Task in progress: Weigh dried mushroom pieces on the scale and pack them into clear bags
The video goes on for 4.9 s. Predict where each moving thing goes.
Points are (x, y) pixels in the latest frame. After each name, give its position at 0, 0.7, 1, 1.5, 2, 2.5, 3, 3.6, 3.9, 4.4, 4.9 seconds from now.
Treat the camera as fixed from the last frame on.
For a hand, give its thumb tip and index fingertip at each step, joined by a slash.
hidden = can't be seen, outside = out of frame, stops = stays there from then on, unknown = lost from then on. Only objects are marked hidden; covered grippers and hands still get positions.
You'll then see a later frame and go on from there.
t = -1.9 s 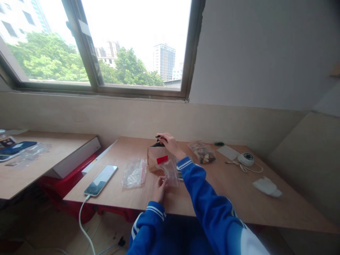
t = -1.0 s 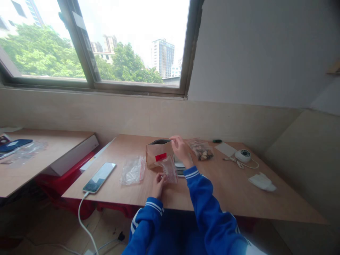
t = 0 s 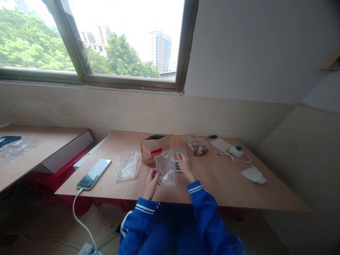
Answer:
empty clear zip bag: (166, 167) (129, 160) (130, 161) (129, 165) (129, 165) (129, 165) hidden hidden hidden hidden hidden
clear zip bag of dried mushrooms: (199, 148) (206, 163) (209, 170) (191, 178) (174, 179) (158, 173) (157, 173) (173, 172) (162, 169) (156, 168) (156, 167)
left hand: (160, 173)/(159, 173) (130, 163)/(127, 156) (135, 165)/(134, 159) (143, 168)/(146, 170) (166, 177)/(164, 180) (164, 174)/(161, 180) (165, 177)/(163, 181) (164, 181)/(166, 179) (168, 178)/(165, 169) (163, 171)/(160, 167) (162, 170)/(160, 168)

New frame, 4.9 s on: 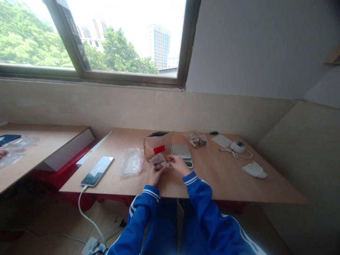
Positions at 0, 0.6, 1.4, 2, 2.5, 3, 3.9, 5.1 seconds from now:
pale mushroom slice with brown cap: hidden (167, 161) (160, 132) (158, 133) (160, 132) (160, 133) hidden hidden
right hand: (169, 163)/(165, 158) (170, 162)/(168, 157) (162, 131)/(161, 130) (161, 133)/(160, 129) (161, 130)/(161, 131) (162, 130)/(162, 133) (170, 136)/(163, 134) (169, 163)/(166, 161)

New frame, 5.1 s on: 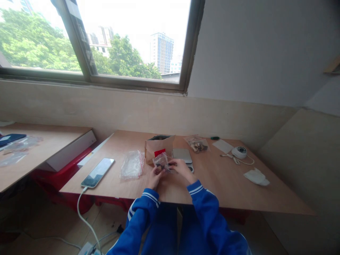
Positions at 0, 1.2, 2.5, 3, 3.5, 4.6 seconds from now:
right hand: (170, 167)/(166, 165) (161, 139)/(158, 136) (174, 158)/(168, 160) (165, 169)/(165, 168) (174, 152)/(171, 151) (168, 171)/(166, 171)

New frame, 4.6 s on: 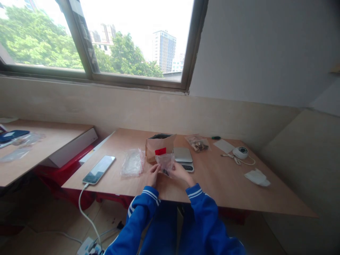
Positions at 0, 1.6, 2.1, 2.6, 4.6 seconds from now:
clear zip bag of dried mushrooms: (165, 164) (166, 166) (166, 167) (166, 166) (161, 176)
left hand: (160, 166)/(161, 165) (160, 165)/(161, 163) (160, 166)/(161, 163) (160, 165)/(162, 164) (152, 163)/(155, 165)

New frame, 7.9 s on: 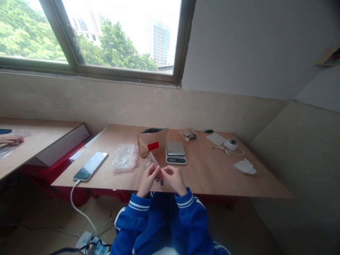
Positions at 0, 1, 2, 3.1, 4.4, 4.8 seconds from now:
clear zip bag of dried mushrooms: (153, 167) (163, 164) (154, 160) (154, 157) stops
brown and cream mushroom piece: hidden (168, 165) (160, 156) hidden hidden hidden
left hand: (161, 167)/(159, 172) (166, 170)/(162, 164) (159, 162)/(158, 162) (158, 161)/(157, 158) stops
right hand: (161, 170)/(161, 172) (173, 156)/(172, 153) (158, 159)/(155, 156) (156, 133)/(151, 129) (159, 165)/(156, 164) (159, 166)/(155, 164)

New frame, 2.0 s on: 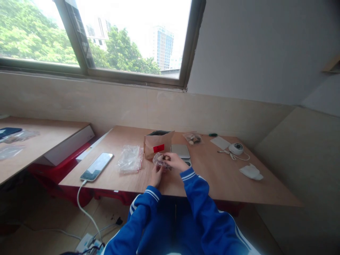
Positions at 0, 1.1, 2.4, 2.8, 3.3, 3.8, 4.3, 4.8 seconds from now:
right hand: (164, 161)/(161, 158) (164, 135)/(159, 131) (165, 167)/(162, 166) (165, 169)/(161, 166) (166, 163)/(163, 160) (169, 132)/(168, 124) (166, 136)/(164, 129) (169, 161)/(165, 160)

